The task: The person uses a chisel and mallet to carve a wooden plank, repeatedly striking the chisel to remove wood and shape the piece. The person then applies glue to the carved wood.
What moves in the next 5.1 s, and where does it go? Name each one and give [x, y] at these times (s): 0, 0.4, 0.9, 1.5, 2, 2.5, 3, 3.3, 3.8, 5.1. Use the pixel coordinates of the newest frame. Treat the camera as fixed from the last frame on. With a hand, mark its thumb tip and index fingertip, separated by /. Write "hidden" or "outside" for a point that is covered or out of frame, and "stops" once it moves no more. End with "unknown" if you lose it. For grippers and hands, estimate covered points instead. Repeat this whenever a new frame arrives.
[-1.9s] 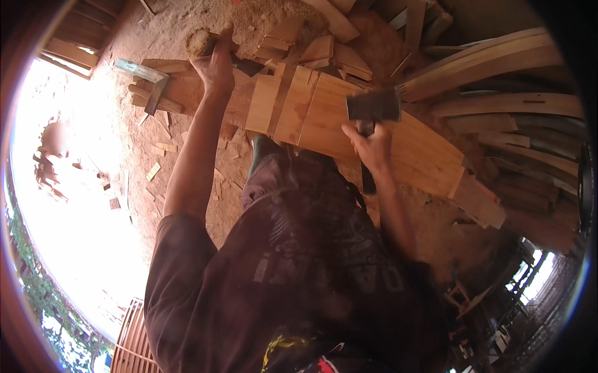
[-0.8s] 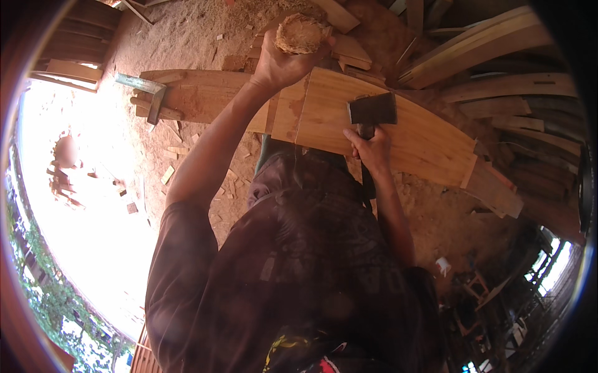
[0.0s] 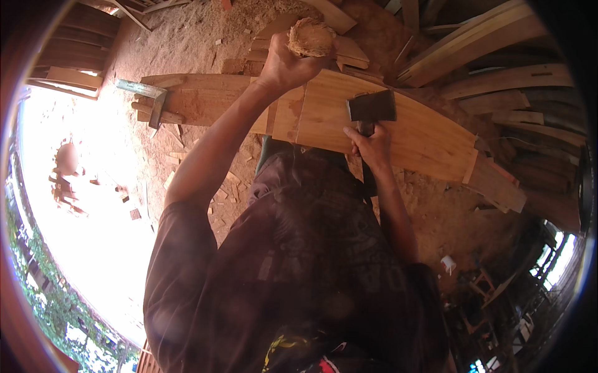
chisel with frayed wooden handle: [308, 44] [318, 53] [301, 71] [248, 102] [277, 117] [213, 133] [234, 142] [253, 149] [288, 176] [328, 115]
hatchet-like metal mallet: [368, 117] [473, 92] [350, 66] [383, 136] [388, 128] [385, 121] [372, 117] [374, 116] [376, 117] [429, 81]
left hand: [337, 53]/[327, 43] [335, 60]/[333, 46] [323, 77]/[322, 52] [266, 104]/[254, 105] [293, 116]/[282, 111] [226, 106]/[227, 111] [254, 107]/[254, 120] [274, 111]/[272, 124] [310, 141]/[296, 153] [353, 102]/[336, 105]
right hand: [346, 126]/[355, 133] [388, 68]/[402, 64] [348, 90]/[361, 85] [359, 146]/[370, 151] [365, 138]/[374, 143] [363, 133]/[371, 137] [359, 137]/[368, 137] [362, 136]/[371, 134] [363, 135]/[372, 135] [399, 101]/[399, 92]

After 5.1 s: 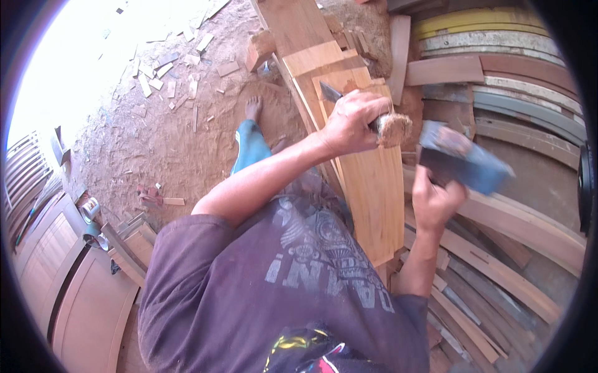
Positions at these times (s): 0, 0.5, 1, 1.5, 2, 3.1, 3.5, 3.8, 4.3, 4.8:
chisel with frayed wooden handle: [366, 115] [287, 26] [310, 67] [272, 91] [270, 95] [252, 104] [244, 71] [296, 57] [338, 36] [337, 56]
hatchet-like metal mallet: [453, 166] [404, 173] [376, 180] [402, 190] [350, 215] [378, 270] [400, 274] [423, 263] [430, 251] [380, 268]
light curved wooden plank with tenons: [367, 163] [367, 163] [367, 163] [355, 160] [358, 171] [349, 175] [356, 177] [388, 161] [396, 146] [356, 157]
left hand: [390, 128]/[381, 116] [319, 31]/[306, 34] [326, 83]/[302, 78] [301, 99]/[284, 95] [298, 93]/[286, 86] [283, 105]/[274, 98] [292, 66]/[290, 61] [342, 45]/[333, 43] [372, 53]/[357, 40] [344, 71]/[332, 56]
right hand: [421, 158]/[428, 153] [380, 171]/[384, 174] [356, 179]/[361, 183] [386, 184]/[395, 185] [339, 217]/[358, 201] [377, 255]/[382, 259] [399, 265]/[392, 267] [426, 254]/[418, 258] [437, 237]/[428, 236] [391, 248]/[390, 248]

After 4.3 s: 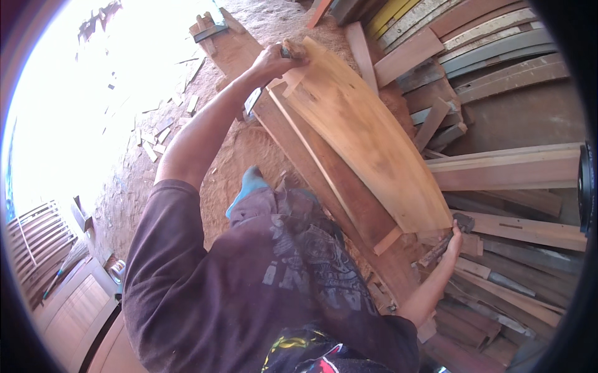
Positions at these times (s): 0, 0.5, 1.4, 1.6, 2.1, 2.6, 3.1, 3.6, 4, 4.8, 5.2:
chisel with frayed wooden handle: [278, 62] [290, 79] [240, 82] [226, 40] [270, 37] [279, 46] [280, 47] [276, 47] [279, 48] [284, 60] [276, 55]
hatchet-like metal mallet: [452, 235] [407, 271] [358, 170] [361, 169] [365, 172] [363, 163] [363, 156] [385, 33] outside hidden hidden
light curved wooden plank with tenons: [369, 138] [341, 164] [322, 151] stops
left hand: [309, 63]/[298, 58] [299, 90]/[287, 81] [253, 76]/[248, 73] [242, 21]/[238, 31] [278, 10]/[273, 22] [285, 17]/[280, 29] [284, 18]/[280, 32] [281, 19]/[277, 33] [285, 24]/[280, 33] [286, 37]/[281, 45] [276, 32]/[272, 41]
right hand: [454, 219]/[446, 222] [412, 247]/[412, 247] [348, 171]/[361, 171] [348, 172]/[359, 172] [351, 173]/[358, 178] [347, 165]/[356, 171] [348, 157]/[356, 165] [357, 50]/[369, 54] outside [286, 12]/[282, 9] unknown

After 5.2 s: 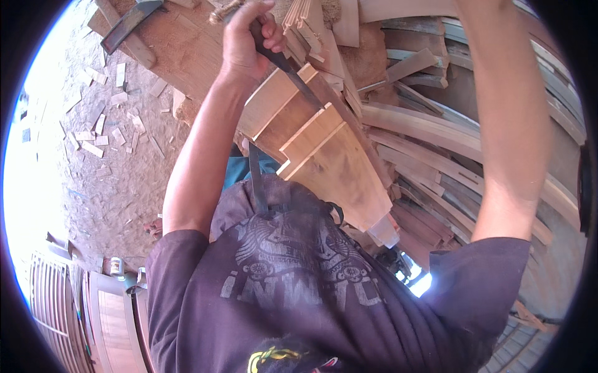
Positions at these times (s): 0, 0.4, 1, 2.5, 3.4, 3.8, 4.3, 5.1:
chisel with frayed wooden handle: [271, 52] [313, 94] [272, 115] hidden [163, 146] [154, 138] [177, 160] [214, 119]
hatchet-like metal mallet: hidden [392, 105] [370, 162] [344, 229] [321, 247] [316, 228] [320, 211] [309, 213]
light curved wooden plank with tenons: [338, 168] [338, 168] [338, 168] [355, 326] [188, 141] [187, 119] [193, 112] [193, 112]
left hand: [268, 5]/[261, 23] [322, 108]/[308, 99] [295, 131]/[268, 120] outside [184, 152]/[186, 150] [180, 132]/[186, 122] [196, 141]/[181, 124] [233, 107]/[227, 102]

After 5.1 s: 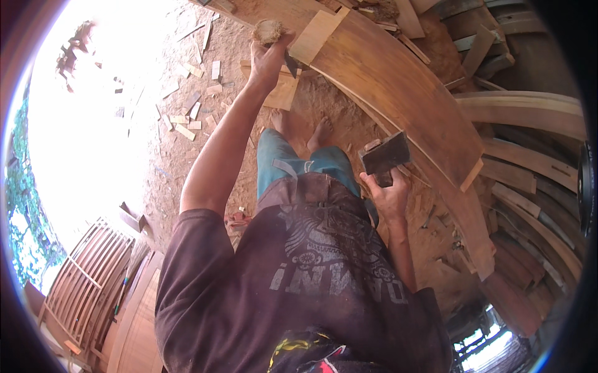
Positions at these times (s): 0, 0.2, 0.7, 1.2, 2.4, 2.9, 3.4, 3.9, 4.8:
chisel with frayed wooden handle: [278, 47] [283, 45] [330, 67] [328, 58] [330, 57] [321, 64] [231, 92] [265, 87] [253, 145]
hatchet-like metal mallet: [384, 161] [392, 154] [409, 112] [384, 55] [394, 9] [392, 40] [425, 110] [416, 104] [416, 104]
light curved wooden plank with tenons: [278, 89] [278, 89] [278, 89] [278, 89] [278, 89] [278, 89] [278, 89] [274, 82] [258, 118]
left hand: [292, 33]/[289, 36] [304, 38]/[301, 41] [351, 72]/[341, 58] [350, 58]/[338, 41] [348, 56]/[339, 42] [335, 59]/[323, 52] [235, 67]/[235, 79] [276, 85]/[278, 66] [265, 142]/[262, 135]
right hand: [365, 172]/[375, 168] [371, 158]/[383, 154] [369, 118]/[383, 126] [362, 66]/[374, 66] [362, 29]/[377, 31] [368, 59]/[376, 64] [409, 116]/[416, 120] [399, 126]/[407, 123] [357, 156]/[364, 144]

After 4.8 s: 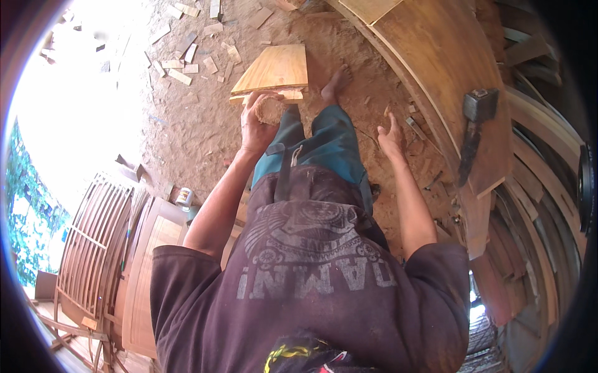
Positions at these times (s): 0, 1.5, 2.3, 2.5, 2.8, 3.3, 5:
chisel with frayed wooden handle: [268, 111] [231, 92] [247, 40] [251, 28] outside [472, 72] [278, 16]
hatchet-like metal mallet: [475, 121] [475, 121] [466, 107] [463, 111] [465, 113] [474, 116] [537, 148]
light curved wooden plank with tenons: [274, 75] [297, 38] stops
left hand: [283, 107]/[281, 98] [251, 85]/[244, 84] [273, 25]/[266, 31] outside/[274, 2] outside [497, 102]/[506, 72] outside
right hand: [382, 124]/[392, 111] [466, 133]/[479, 124] [453, 113]/[469, 106] [450, 111]/[455, 110] [452, 117]/[456, 120] [455, 120]/[457, 124] [500, 126]/[512, 114]

